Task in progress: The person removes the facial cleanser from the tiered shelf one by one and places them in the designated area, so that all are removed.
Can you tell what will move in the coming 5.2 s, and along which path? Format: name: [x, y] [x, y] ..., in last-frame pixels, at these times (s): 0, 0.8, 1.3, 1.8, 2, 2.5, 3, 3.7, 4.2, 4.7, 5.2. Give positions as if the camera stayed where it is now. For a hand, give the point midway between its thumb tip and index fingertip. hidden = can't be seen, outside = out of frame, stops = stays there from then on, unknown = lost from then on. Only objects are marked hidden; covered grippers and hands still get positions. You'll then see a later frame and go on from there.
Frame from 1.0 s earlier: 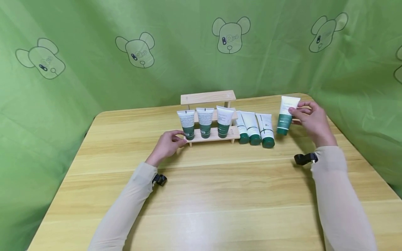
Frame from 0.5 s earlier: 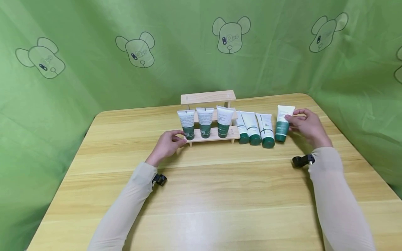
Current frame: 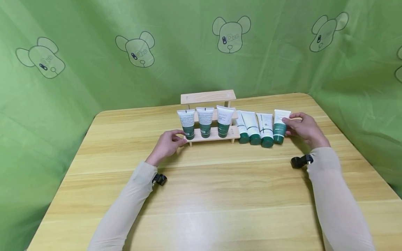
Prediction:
white and green cleanser tube: [224, 121] [224, 121] [224, 121] [224, 121] [224, 121] [224, 121] [224, 121] [223, 121] [229, 122] [243, 118] [262, 111]
right hand: [292, 118] [289, 122] [289, 123] [289, 121] [289, 115] [275, 104] [250, 110] [236, 114] [242, 116] [256, 109] [279, 100]

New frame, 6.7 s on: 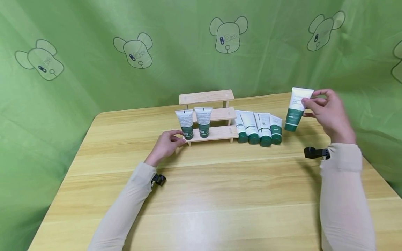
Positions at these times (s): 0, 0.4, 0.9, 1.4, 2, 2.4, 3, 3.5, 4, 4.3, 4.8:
white and green cleanser tube: [297, 109] [295, 114] [292, 122] [288, 130] [288, 131] stops
right hand: [314, 98] [310, 103] [306, 112] [302, 117] [302, 122] [302, 123] [303, 112] [276, 99] [239, 110] [226, 113] [217, 117]

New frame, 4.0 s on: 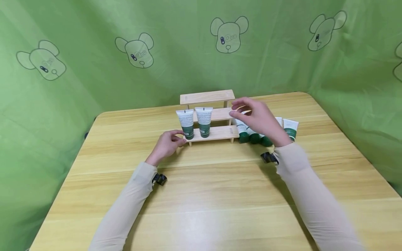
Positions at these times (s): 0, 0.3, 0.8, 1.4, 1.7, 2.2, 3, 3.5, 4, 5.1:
white and green cleanser tube: [204, 122] [204, 122] [204, 122] [208, 121] [216, 117] [251, 101] [304, 100] [311, 117] [305, 128] [302, 135]
right hand: [240, 109] [227, 113] [217, 117] [221, 116] [229, 110] [266, 93] [321, 91] [326, 108] [319, 120] [316, 129]

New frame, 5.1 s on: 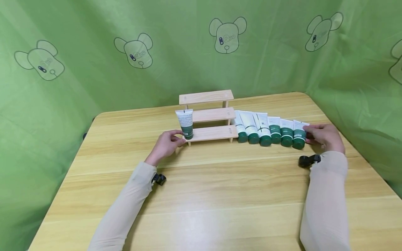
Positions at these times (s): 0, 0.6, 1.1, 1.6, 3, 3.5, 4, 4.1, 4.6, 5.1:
white and green cleanser tube: [186, 124] [186, 124] [186, 124] [186, 124] [186, 124] [186, 124] [193, 120] [196, 118] [217, 107] [248, 97]
right hand: [314, 129] [319, 116] [305, 97] [273, 91] [200, 118] [198, 121] [205, 115] [209, 113] [231, 100] [263, 89]

